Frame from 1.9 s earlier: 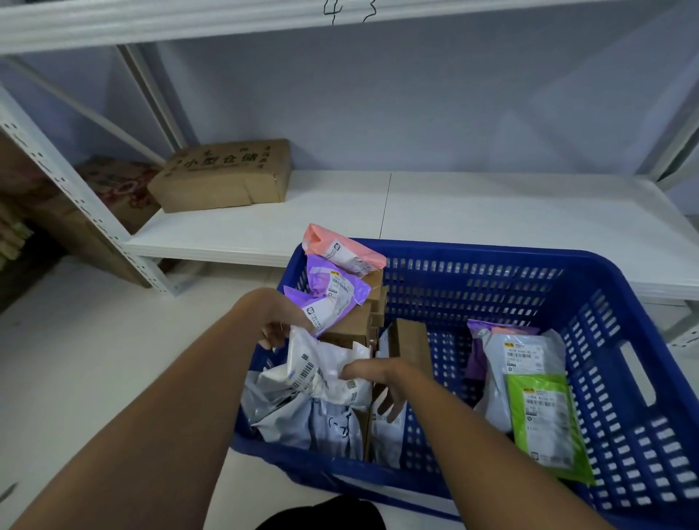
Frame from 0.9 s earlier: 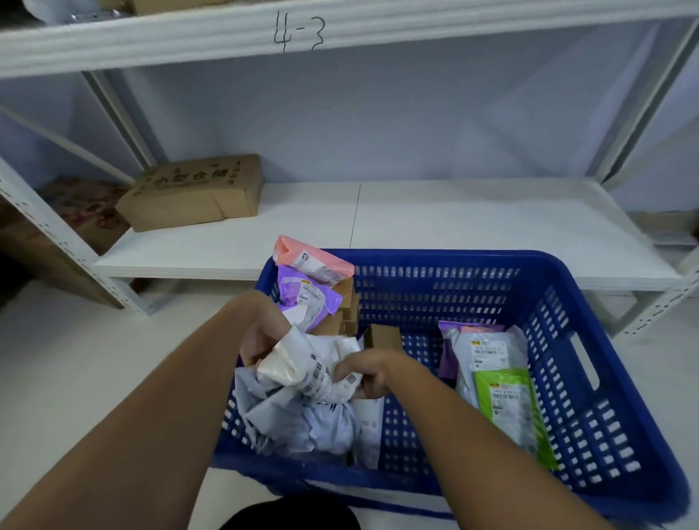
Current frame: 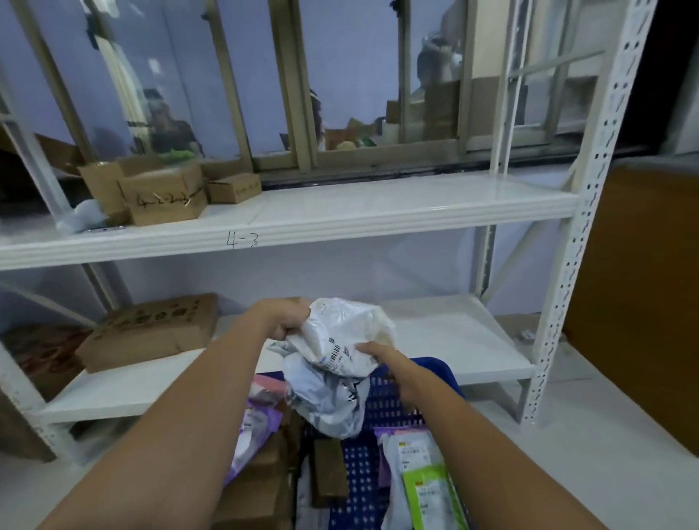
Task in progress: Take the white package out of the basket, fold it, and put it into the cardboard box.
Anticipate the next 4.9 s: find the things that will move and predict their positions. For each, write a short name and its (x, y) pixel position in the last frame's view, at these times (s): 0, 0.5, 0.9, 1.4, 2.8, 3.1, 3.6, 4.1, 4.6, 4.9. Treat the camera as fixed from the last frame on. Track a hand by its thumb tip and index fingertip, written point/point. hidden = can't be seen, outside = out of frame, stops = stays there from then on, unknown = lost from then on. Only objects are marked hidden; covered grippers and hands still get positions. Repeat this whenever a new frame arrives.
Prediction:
white plastic mailer package: (342, 333) (356, 289) (336, 123) outside outside outside outside outside outside outside
pale blue-gray mailer package with black tape: (325, 398) (324, 339) (329, 164) outside outside stops
left hand: (304, 349)/(328, 334) (341, 300)/(342, 296) (324, 125)/(320, 146) outside outside outside outside outside outside outside
right hand: (350, 344)/(368, 352) (355, 308)/(343, 334) (341, 136)/(326, 169) outside outside outside outside outside outside outside

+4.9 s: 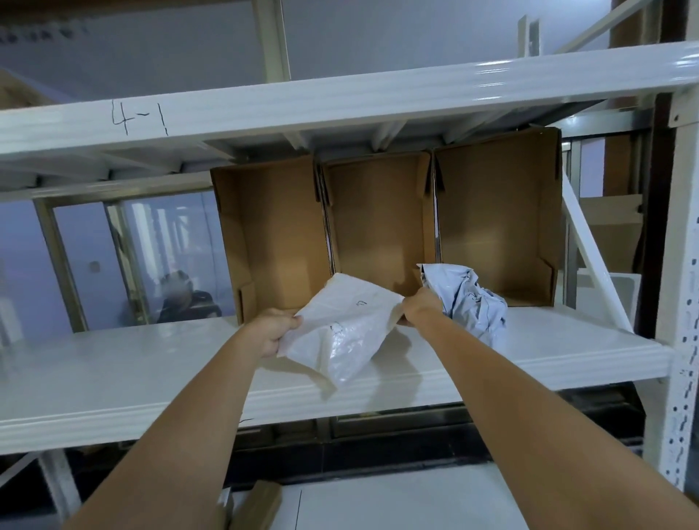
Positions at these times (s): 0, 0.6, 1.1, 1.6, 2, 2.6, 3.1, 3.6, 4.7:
white plastic mailer package: (342, 326) (346, 339) (348, 349) (350, 347) (344, 343) (346, 346) (353, 353) (348, 355) (342, 352)
left hand: (305, 326)/(307, 328) (307, 332)/(306, 336) (314, 315)/(298, 308) (339, 335)/(336, 323) (350, 349)/(344, 325) (350, 349)/(343, 335) (352, 343)/(348, 330) (344, 336)/(337, 323) (337, 356)/(327, 337)
right hand: (403, 307)/(405, 305) (359, 347)/(372, 336) (369, 305)/(381, 297) (345, 322)/(350, 311) (337, 336)/(345, 322) (340, 337)/(358, 331) (355, 339)/(366, 328) (350, 333)/(356, 325) (340, 349)/(342, 339)

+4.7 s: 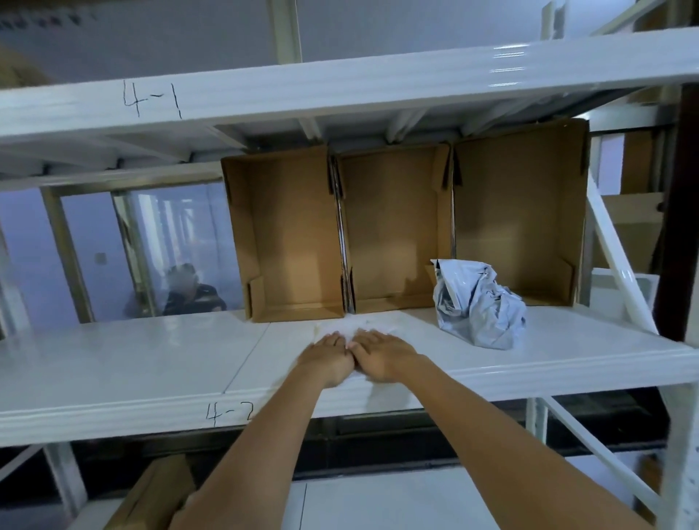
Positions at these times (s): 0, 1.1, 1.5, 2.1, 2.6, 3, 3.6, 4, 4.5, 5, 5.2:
white plastic mailer package: (354, 349) (362, 357) (364, 354) (352, 344) (361, 326) (359, 345) (360, 346) (364, 343) (363, 349) stops
left hand: (349, 353)/(339, 333) (355, 346)/(347, 330) (345, 343)/(325, 333) (323, 312)/(340, 322) (344, 318)/(350, 323) (349, 353)/(343, 338) (339, 346)/(335, 334) (353, 336)/(349, 324) (361, 341)/(358, 327) (346, 334)/(329, 322) (355, 345)/(339, 330)
right hand: (353, 346)/(354, 335) (360, 342)/(363, 333) (383, 343)/(395, 327) (340, 300)/(361, 318) (376, 341)/(391, 333) (349, 332)/(349, 322) (373, 346)/(382, 335) (364, 319)/(372, 319) (354, 322)/(364, 329) (373, 330)/(389, 318) (375, 324)/(389, 310)

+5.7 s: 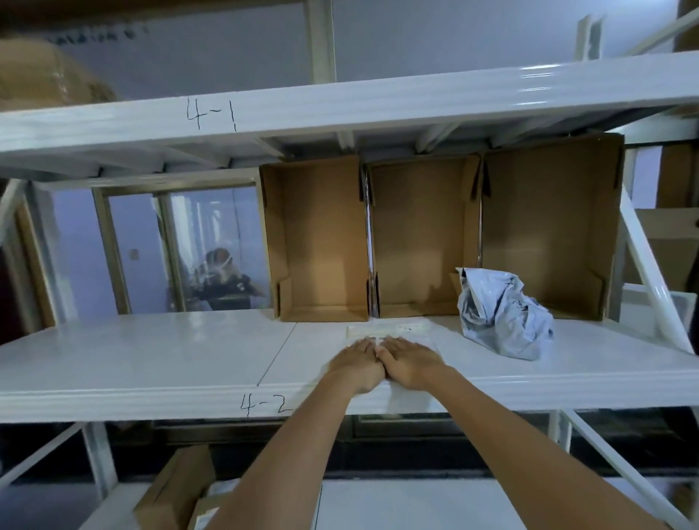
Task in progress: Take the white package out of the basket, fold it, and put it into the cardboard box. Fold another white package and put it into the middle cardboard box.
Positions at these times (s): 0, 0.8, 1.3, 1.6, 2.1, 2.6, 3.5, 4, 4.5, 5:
left hand: (383, 360)/(373, 339) (387, 347)/(385, 332) (388, 349)/(378, 332) (363, 345)/(353, 333) (385, 345)/(372, 340) (363, 350)/(360, 336) (387, 346)/(382, 330) (373, 340)/(363, 333) (366, 349)/(359, 336) (370, 357)/(366, 353)
right hand: (378, 351)/(381, 342) (383, 326)/(386, 320) (388, 338)/(392, 334) (397, 344)/(409, 333) (392, 319)/(400, 328) (405, 355)/(417, 338) (386, 332)/(390, 333) (395, 333)/(413, 325) (381, 351)/(388, 335) (399, 346)/(403, 341)

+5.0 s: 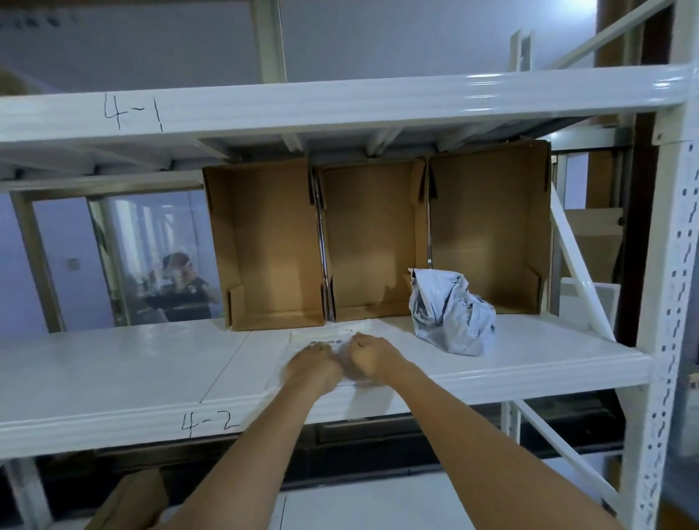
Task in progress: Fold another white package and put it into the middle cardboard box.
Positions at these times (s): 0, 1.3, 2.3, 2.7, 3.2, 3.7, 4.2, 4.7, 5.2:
white plastic mailer package: (328, 355) (280, 358) stops
pale blue-gray mailer package with black tape: (450, 311) (417, 328) (410, 329) (398, 328) (392, 307) (400, 260) (408, 330) (416, 340) (406, 337)
left hand: (324, 362)/(320, 358) (382, 331)/(383, 312) (374, 332)/(368, 308) (348, 300)/(361, 303) (329, 246)/(333, 250) (341, 230)/(347, 235) (355, 327)/(355, 328) (362, 302)/(384, 313) (393, 336)/(383, 317)
right hand: (351, 350)/(356, 344) (445, 289)/(449, 315) (436, 284)/(452, 307) (430, 329)/(436, 330) (466, 248)/(470, 246) (460, 236)/(450, 223) (461, 324)/(452, 330) (428, 290)/(431, 294) (403, 325)/(408, 309)

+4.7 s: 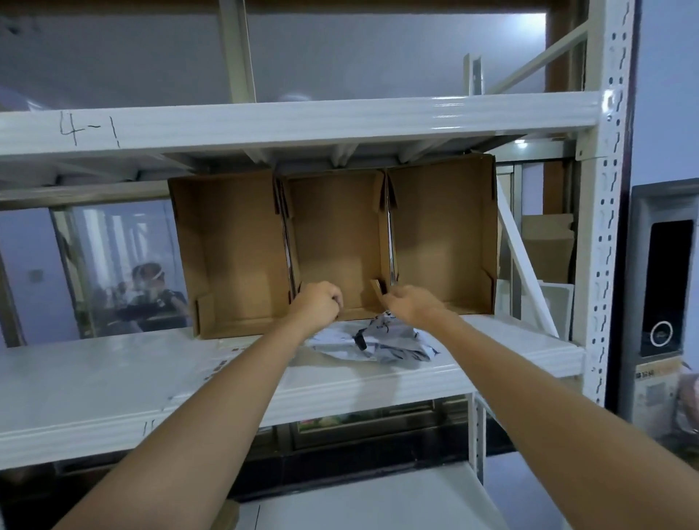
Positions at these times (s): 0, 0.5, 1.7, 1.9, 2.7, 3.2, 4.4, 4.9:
left hand: (321, 307)/(342, 316) (355, 339)/(347, 321) (353, 350)/(352, 339) (354, 354)/(351, 344) (352, 354)/(350, 337) (342, 353)/(334, 341) (355, 344)/(349, 324) (354, 347)/(349, 330)
right hand: (383, 293)/(388, 298) (363, 327)/(370, 312) (358, 338)/(362, 318) (358, 345)/(359, 324) (356, 350)/(351, 338) (360, 353)/(361, 340) (361, 340)/(364, 320) (360, 343)/(365, 327)

